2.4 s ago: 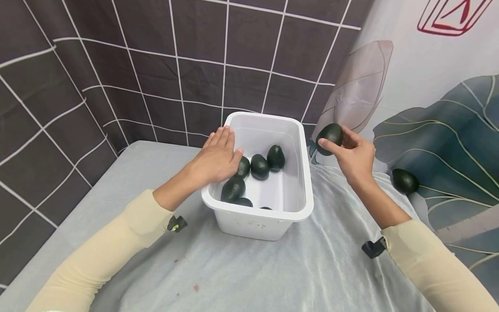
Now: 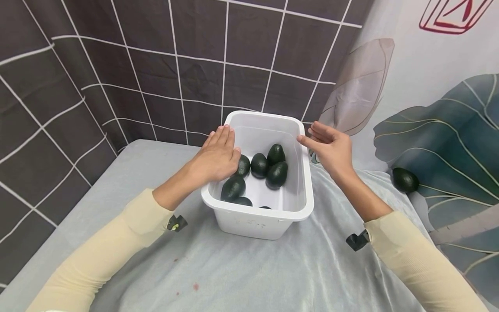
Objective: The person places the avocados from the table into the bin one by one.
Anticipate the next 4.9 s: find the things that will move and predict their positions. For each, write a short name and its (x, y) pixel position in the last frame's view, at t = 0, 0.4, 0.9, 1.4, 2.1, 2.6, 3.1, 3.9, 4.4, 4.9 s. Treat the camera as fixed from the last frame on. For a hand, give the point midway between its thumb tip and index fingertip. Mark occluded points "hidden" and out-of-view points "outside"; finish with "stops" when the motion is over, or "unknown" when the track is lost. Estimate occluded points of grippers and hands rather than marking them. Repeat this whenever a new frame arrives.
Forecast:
right hand: (310, 129) (319, 134) (331, 138) (344, 143) (372, 150) (390, 156) (407, 162) (422, 174) (419, 178) (414, 181)

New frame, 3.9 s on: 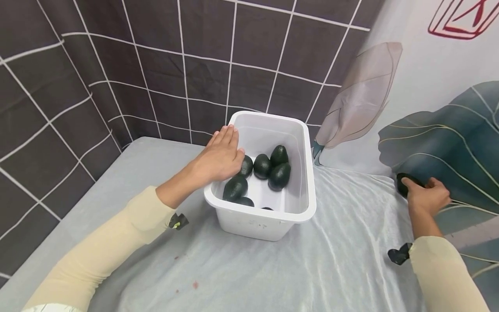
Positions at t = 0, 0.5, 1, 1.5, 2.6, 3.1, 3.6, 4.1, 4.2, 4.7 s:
dark green avocado: (409, 185) (409, 184) (409, 182) (410, 179) (392, 159) (374, 153) (357, 149) (344, 147) (343, 146) (335, 143)
right hand: (427, 179) (423, 183) (419, 186) (420, 182) (403, 160) (385, 154) (368, 151) (353, 149) (352, 149) (344, 145)

